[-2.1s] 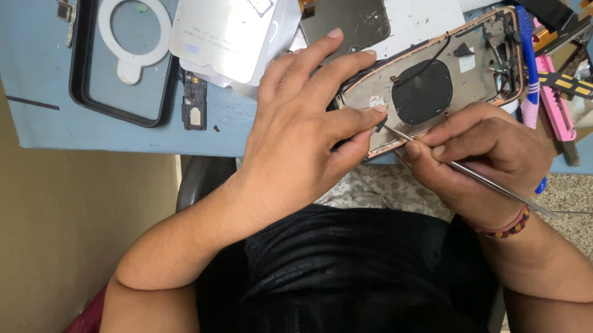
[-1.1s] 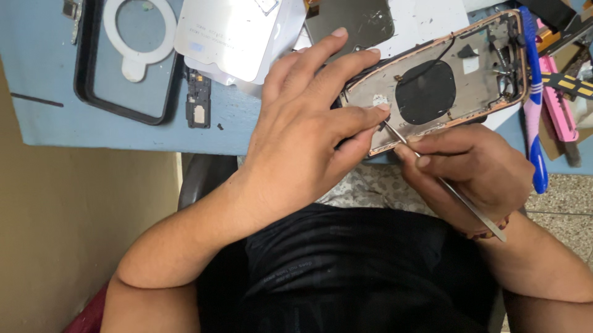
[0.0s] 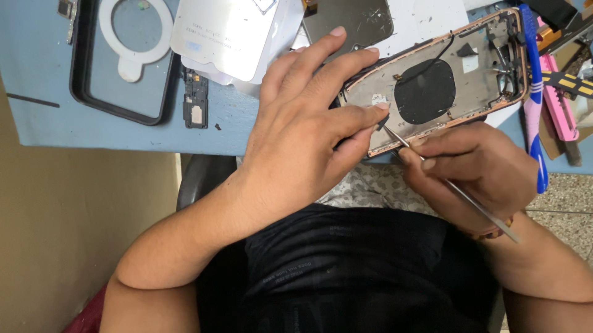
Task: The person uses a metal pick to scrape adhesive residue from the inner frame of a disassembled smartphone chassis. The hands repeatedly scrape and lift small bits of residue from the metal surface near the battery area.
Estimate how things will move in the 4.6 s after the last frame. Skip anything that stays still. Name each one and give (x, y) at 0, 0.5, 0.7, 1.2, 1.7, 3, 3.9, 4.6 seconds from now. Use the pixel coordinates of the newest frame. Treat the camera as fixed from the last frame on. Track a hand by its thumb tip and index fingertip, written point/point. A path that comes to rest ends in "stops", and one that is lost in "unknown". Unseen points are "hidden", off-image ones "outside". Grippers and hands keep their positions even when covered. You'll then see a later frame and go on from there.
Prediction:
metal tweezers: (451, 184) (439, 186) (438, 185) (435, 186) (433, 184) (448, 184) (432, 186) (431, 185)
right hand: (402, 154)/(424, 165) (401, 158)/(415, 164) (399, 157)/(411, 161) (393, 153)/(406, 159) (390, 155)/(410, 162) (401, 152)/(432, 162) (387, 156)/(410, 161) (387, 160)/(405, 162)

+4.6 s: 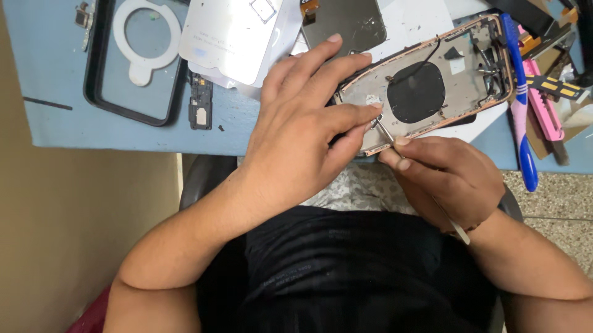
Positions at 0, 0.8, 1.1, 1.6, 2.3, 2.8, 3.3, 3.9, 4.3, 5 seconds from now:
metal tweezers: (423, 181) (434, 180) (435, 181) (420, 188) (434, 183) (432, 185) (442, 193) (462, 184) (432, 169) (424, 176)
small black phone component: (375, 120) (376, 117) (375, 119) (375, 130) (375, 131) (373, 132) (373, 131) (375, 133) stops
left hand: (362, 134)/(373, 114) (379, 137)/(367, 109) (377, 142)/(366, 113) (374, 148)/(369, 129) (374, 149)/(373, 130) (375, 153)/(373, 132) (377, 152)/(369, 132) (377, 156)/(369, 133) (378, 158)/(372, 133) (376, 158)/(367, 134)
right hand: (381, 159)/(398, 159) (390, 156)/(423, 159) (391, 157)/(421, 162) (377, 165)/(399, 170) (385, 167)/(413, 164) (385, 168)/(415, 166) (401, 171)/(438, 175) (409, 161)/(430, 154) (392, 145)/(394, 129) (387, 158)/(388, 132)

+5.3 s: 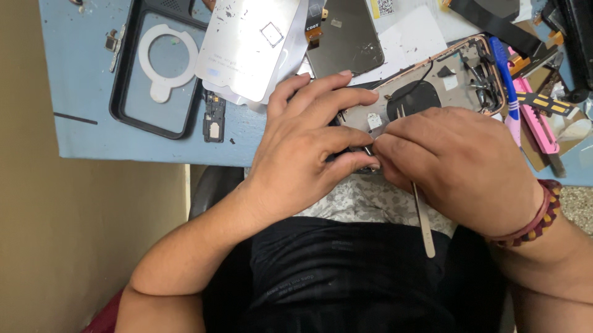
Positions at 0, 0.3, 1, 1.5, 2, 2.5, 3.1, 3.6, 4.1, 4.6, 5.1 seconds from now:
metal tweezers: (415, 185) (411, 177) (424, 177) (414, 163) (461, 169) (456, 192) (441, 177) (438, 178) (425, 182) (426, 182) (432, 187)
small black phone component: (369, 150) (370, 145) (379, 142) (379, 137) (378, 129) stops
left hand: (373, 170)/(363, 149) (367, 162)/(368, 144) (377, 162)/(371, 134) (374, 156)/(376, 134) (363, 144)/(371, 127) (359, 145)/(366, 128) (360, 141)/(366, 126) stops
right hand: (382, 169)/(384, 144) (380, 152)/(382, 135) (386, 141)/(394, 135) (389, 133)/(394, 125) (405, 134)/(413, 120) (407, 176)/(423, 166) (396, 160)/(414, 156) (394, 161)/(410, 158) (383, 162)/(396, 160) (388, 159)/(404, 158) (392, 159)/(410, 161)

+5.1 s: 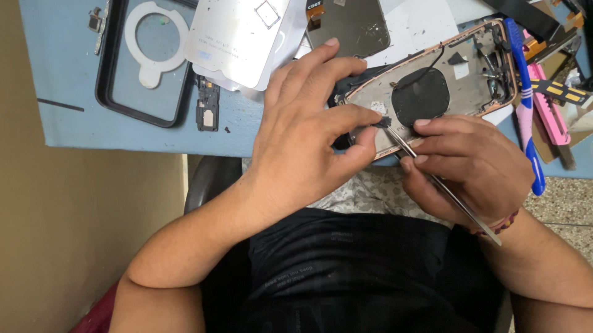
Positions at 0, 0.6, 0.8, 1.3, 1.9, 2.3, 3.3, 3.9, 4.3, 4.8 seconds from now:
metal tweezers: (443, 187) (438, 179) (434, 178) (427, 181) (439, 186) (447, 173) (419, 145) (424, 149) (422, 150) (427, 152)
right hand: (400, 155)/(421, 159) (396, 152)/(413, 152) (393, 150)/(410, 151) (389, 164)/(402, 159) (395, 161)/(420, 159) (416, 147)/(434, 142) (388, 126)/(393, 114) (391, 124)/(400, 119) (393, 122)/(404, 120) (400, 122)/(411, 118)

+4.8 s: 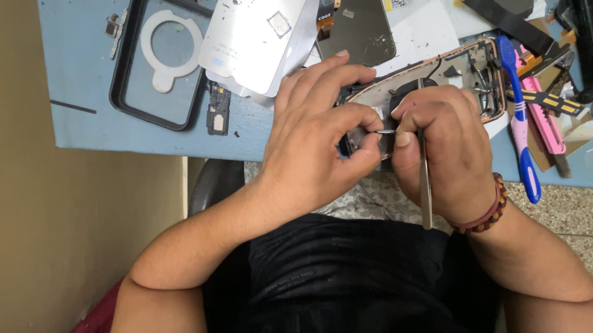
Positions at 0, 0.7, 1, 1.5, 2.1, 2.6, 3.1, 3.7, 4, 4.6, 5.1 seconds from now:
metal tweezers: (423, 154) (426, 157) (428, 157) (422, 156) (442, 163) (477, 158) (497, 178) (485, 159) (489, 150) (497, 179) (469, 169)
rose gold phone chassis: (424, 102) (422, 103) (422, 103) (423, 101) (424, 100) (427, 101) (428, 101) (422, 85) (418, 79) stops
small black phone component: (385, 131) (384, 133) (383, 132) (379, 130) (380, 128) (381, 122) (380, 118) (381, 119) (378, 117) (379, 121) (382, 121)
left hand: (374, 144)/(367, 136) (371, 144)/(366, 137) (372, 143)/(366, 138) (371, 142)/(362, 138) (369, 140)/(361, 136) (366, 130)/(361, 128) (366, 131)/(371, 117) (371, 133)/(381, 104) (364, 132)/(380, 105) (374, 133)/(375, 113) (371, 132)/(379, 114)
right hand: (398, 126)/(408, 123) (405, 127)/(412, 125) (408, 125)/(412, 123) (390, 129)/(396, 120) (408, 127)/(409, 125) (440, 108)/(444, 102) (468, 130)/(467, 116) (461, 120)/(458, 113) (456, 117)/(456, 104) (461, 163)/(479, 154) (412, 149)/(438, 147)

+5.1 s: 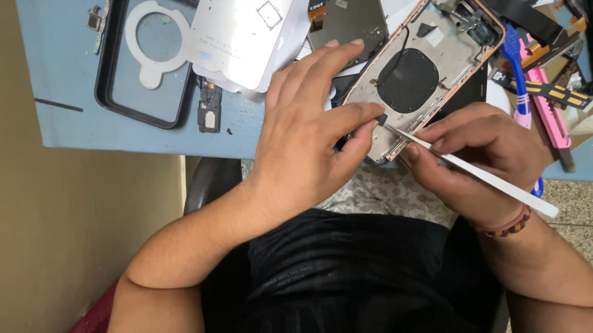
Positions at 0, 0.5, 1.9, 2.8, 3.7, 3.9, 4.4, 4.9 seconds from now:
metal tweezers: (471, 169) (468, 164) (475, 184) (472, 185) (466, 184) (464, 184) (467, 181) (469, 180)
rose gold phone chassis: (417, 75) (417, 79) (431, 88) (427, 84) (427, 80) stops
small black phone component: (381, 119) (379, 123) (389, 134) (388, 131) (388, 129) stops
left hand: (369, 131)/(377, 112) (365, 133)/(373, 117) (374, 148)/(379, 132) (372, 145)/(379, 129) (372, 142)/(378, 126) stops
right hand: (412, 147)/(439, 146) (414, 150)/(442, 146) (417, 164)/(447, 172) (415, 163)/(448, 172) (411, 160)/(445, 170) (410, 159)/(445, 168) stops

